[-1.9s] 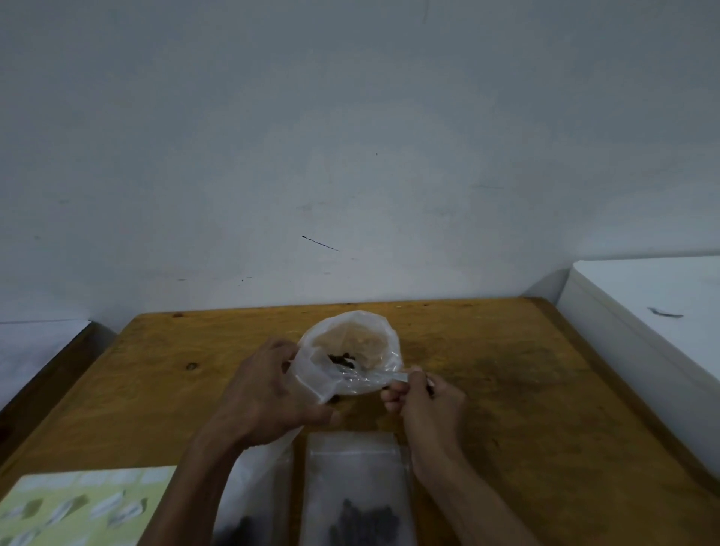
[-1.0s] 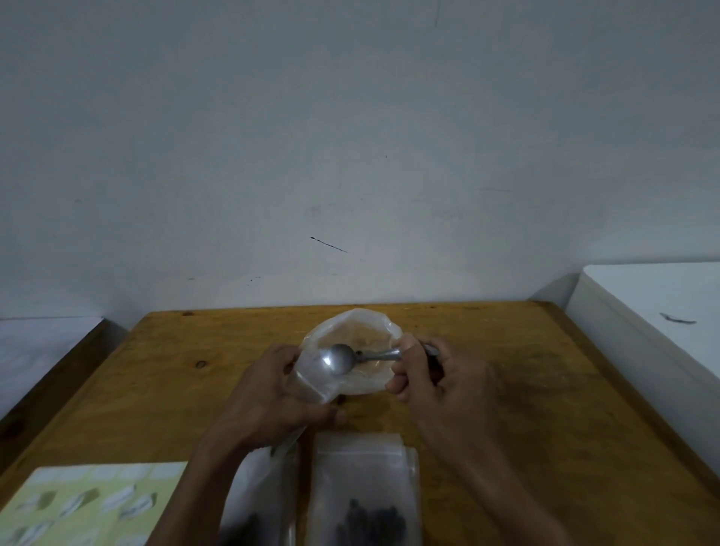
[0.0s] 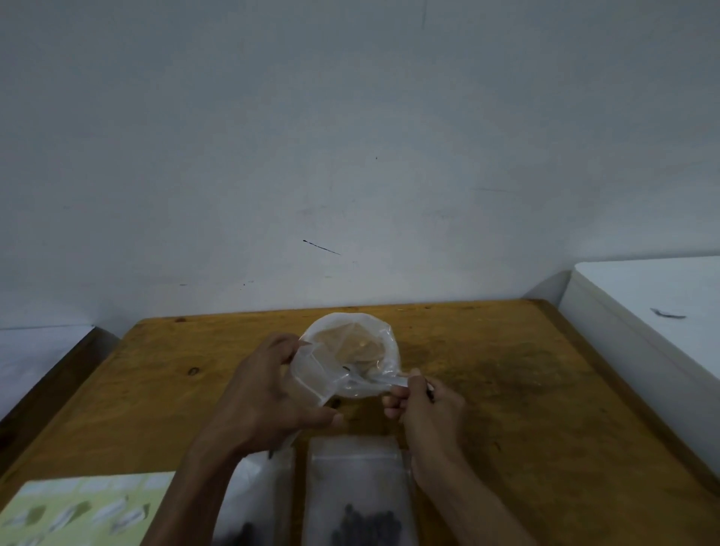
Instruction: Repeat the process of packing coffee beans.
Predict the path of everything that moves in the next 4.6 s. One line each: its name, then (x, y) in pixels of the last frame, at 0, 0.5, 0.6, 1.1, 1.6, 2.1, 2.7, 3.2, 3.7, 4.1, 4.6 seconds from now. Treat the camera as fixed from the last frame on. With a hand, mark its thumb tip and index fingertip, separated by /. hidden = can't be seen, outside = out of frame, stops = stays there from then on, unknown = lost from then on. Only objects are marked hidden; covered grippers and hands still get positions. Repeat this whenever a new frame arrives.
metal spoon: (388, 379) (392, 365) (393, 358) (368, 363) (380, 375) (388, 388) (384, 388) (382, 389) (380, 390) (389, 383) (399, 387)
zip pouch of coffee beans: (306, 393) (298, 411) (299, 410) (294, 405) (297, 402) (304, 390) (290, 402) (294, 409) (296, 401) (291, 406) (300, 409)
left hand: (343, 422)/(318, 342) (326, 447)/(309, 366) (326, 448)/(311, 368) (328, 437)/(306, 361) (331, 433)/(305, 354) (339, 426)/(318, 339) (321, 446)/(311, 360) (316, 457)/(314, 378) (323, 441)/(323, 367) (310, 446)/(313, 375) (316, 448)/(325, 380)
right hand: (413, 371)/(394, 381) (427, 357)/(410, 367) (430, 349)/(413, 360) (400, 339)/(383, 354) (398, 374)/(385, 385) (412, 381)/(391, 396) (407, 381)/(386, 399) (405, 381)/(386, 399) (400, 384)/(382, 397) (409, 380)/(393, 387) (419, 381)/(406, 388)

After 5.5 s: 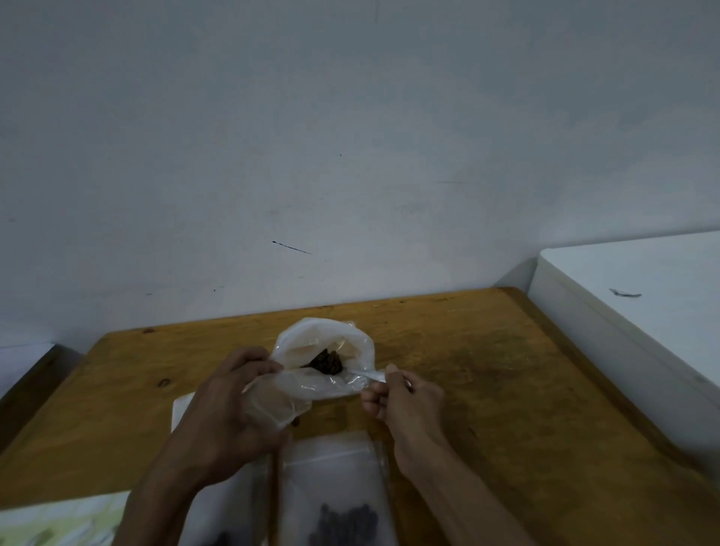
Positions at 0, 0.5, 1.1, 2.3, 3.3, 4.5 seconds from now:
metal spoon: (366, 375) (371, 363) (374, 347) (347, 356) (364, 378) (372, 375)
zip pouch of coffee beans: (268, 411) (270, 410) (274, 398) (278, 395) (296, 377) (279, 408)
left hand: (293, 446)/(289, 374) (295, 445)/(287, 378) (308, 426)/(276, 355) (318, 420)/(285, 345) (317, 401)/(306, 329) (297, 438)/(291, 371)
right hand: (388, 370)/(376, 377) (402, 359)/(388, 370) (412, 331)/(400, 341) (363, 361)/(355, 370) (388, 373)/(368, 387) (399, 366)/(382, 384)

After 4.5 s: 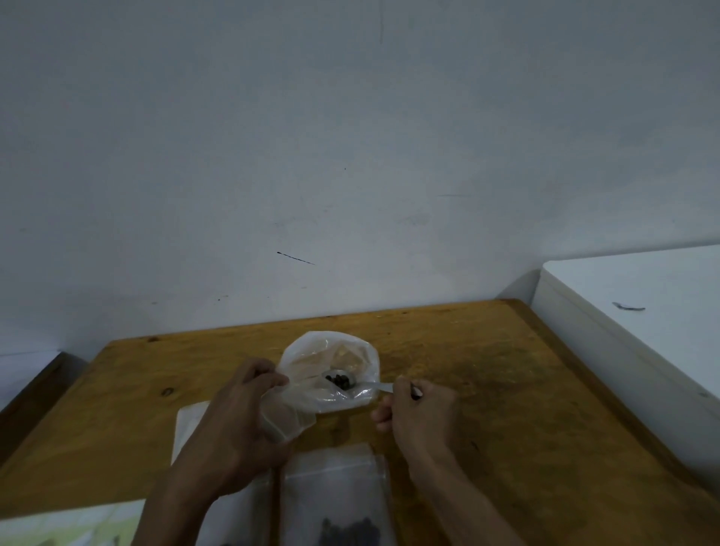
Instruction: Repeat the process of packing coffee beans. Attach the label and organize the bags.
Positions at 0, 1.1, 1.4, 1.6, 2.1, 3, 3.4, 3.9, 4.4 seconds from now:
metal spoon: (375, 386) (319, 375) (393, 322) (426, 344) (423, 367) (419, 360) stops
zip pouch of coffee beans: (281, 419) (271, 406) (264, 406) (280, 401) (256, 414) (228, 421) (220, 457) (280, 475) outside
left hand: (299, 449)/(294, 382) (304, 428)/(271, 352) (311, 421)/(271, 352) (329, 418)/(282, 353) (305, 435)/(258, 355) (180, 370)/(198, 379) (202, 402)/(219, 395) (233, 417)/(252, 431) (44, 488)/(108, 492)
right hand: (401, 378)/(385, 396) (328, 361)/(319, 377) (427, 321)/(408, 345) (447, 345)/(430, 360) (413, 373)/(416, 379) (257, 361)/(263, 352) (221, 403)/(236, 373) (307, 390)/(301, 350) (182, 432)/(206, 392)

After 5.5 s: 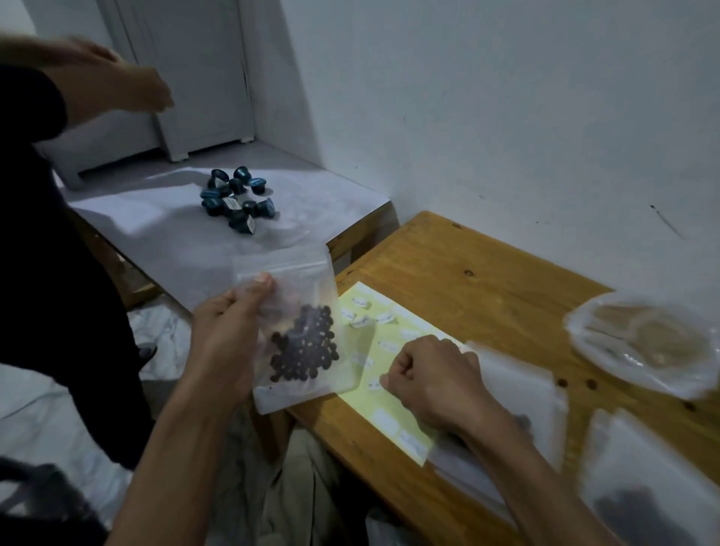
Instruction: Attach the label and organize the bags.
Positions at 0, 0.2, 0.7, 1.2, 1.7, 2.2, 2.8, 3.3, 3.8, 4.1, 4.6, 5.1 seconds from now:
zip pouch of coffee beans: (295, 330) (298, 331) (367, 348) (388, 349) (409, 311) (447, 254) stops
zip pouch of coffee beans: (510, 420) (510, 420) (510, 420) (510, 420) (510, 420) (510, 420) (510, 420) (484, 425) (500, 389) (450, 357) (315, 324) (337, 333)
small white label: (376, 385) (377, 380) (367, 315) (384, 307) (405, 276) (453, 233) (453, 243) stops
left hand: (274, 273)/(285, 291) (275, 273)/(288, 293) (353, 284)/(371, 305) (389, 297)/(399, 305) (418, 274)/(407, 260) (446, 262)/(425, 221) (438, 257)/(421, 235) (497, 370)/(460, 351) (497, 336)/(484, 324) (444, 280)/(452, 297) (281, 260)/(299, 276) (304, 265)/(322, 278)
right hand: (382, 366)/(404, 390) (391, 364)/(406, 384) (382, 313)/(402, 292) (394, 299)/(415, 285) (425, 273)/(464, 246) (460, 245)/(491, 235) (471, 270)/(482, 260) (519, 382)/(539, 366) (563, 336)/(570, 322) (498, 284)/(504, 298) (424, 348)/(446, 376) (431, 367)/(465, 395)

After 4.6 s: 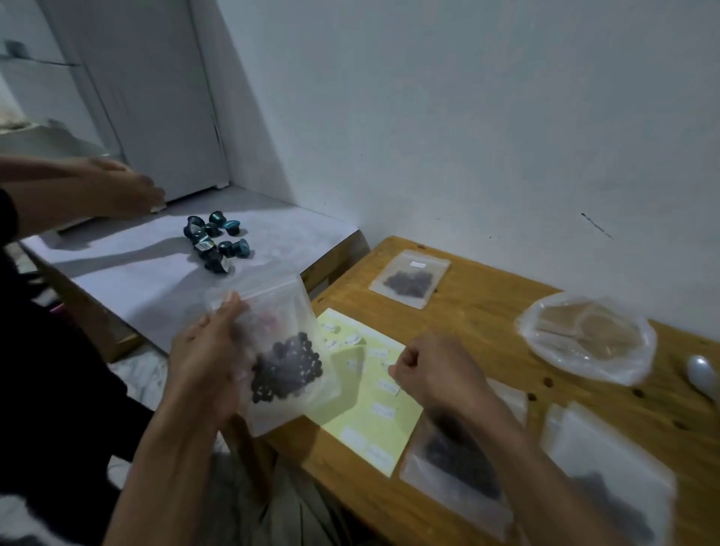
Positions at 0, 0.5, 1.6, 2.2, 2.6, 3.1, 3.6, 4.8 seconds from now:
zip pouch of coffee beans: (277, 350) (299, 357) (383, 377) (399, 352) (440, 298) (479, 298) stops
zip pouch of coffee beans: (461, 459) (461, 459) (461, 459) (461, 459) (461, 459) (461, 459) (461, 459) (450, 409)
small white label: (388, 386) (385, 385) hidden (395, 312) (446, 269) (483, 283) stops
left hand: (243, 294)/(262, 308) (265, 297)/(284, 308) (379, 313)/(391, 324) (401, 316)/(395, 302) (446, 283)/(415, 251) (470, 298)/(460, 269) (435, 299)/(426, 275) (455, 335)/(456, 346)
right hand: (388, 363)/(410, 387) (397, 381)/(426, 403) (390, 326)/(396, 343) (410, 304)/(446, 274) (449, 294)/(482, 274) (490, 303)/(507, 291) (456, 316)/(456, 301) (487, 340)/(489, 317)

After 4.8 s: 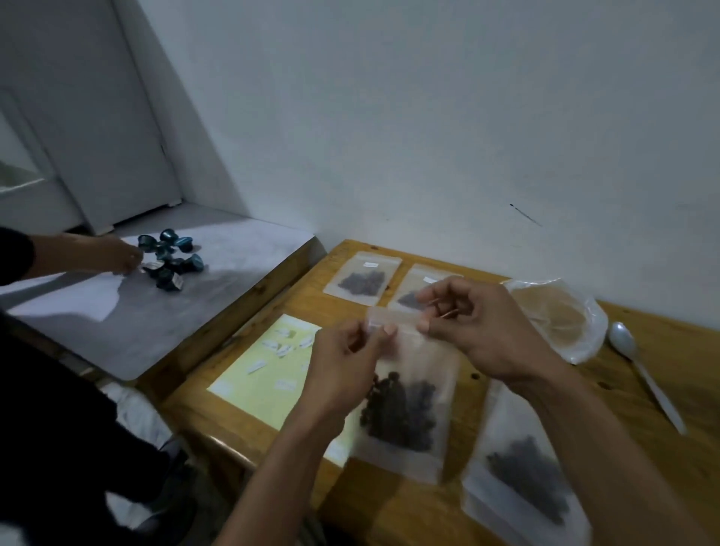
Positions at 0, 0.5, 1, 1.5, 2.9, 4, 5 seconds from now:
zip pouch of coffee beans: (404, 397) (288, 357) (256, 364) (251, 365) (319, 362) (418, 289) (437, 292)
small white label: hidden hidden (335, 359) (336, 360) (313, 308) (430, 253) (448, 277)
left hand: (389, 324)/(392, 334) (252, 303)/(274, 310) (223, 306)/(239, 325) (218, 306)/(229, 328) (308, 305)/(324, 317) (417, 292)/(401, 254) (520, 393)/(487, 406)
right hand: (417, 325)/(416, 304) (315, 297)/(320, 299) (329, 345)/(342, 349) (336, 340)/(344, 352) (318, 302)/(330, 277) (434, 276)/(458, 261) (540, 401)/(561, 372)

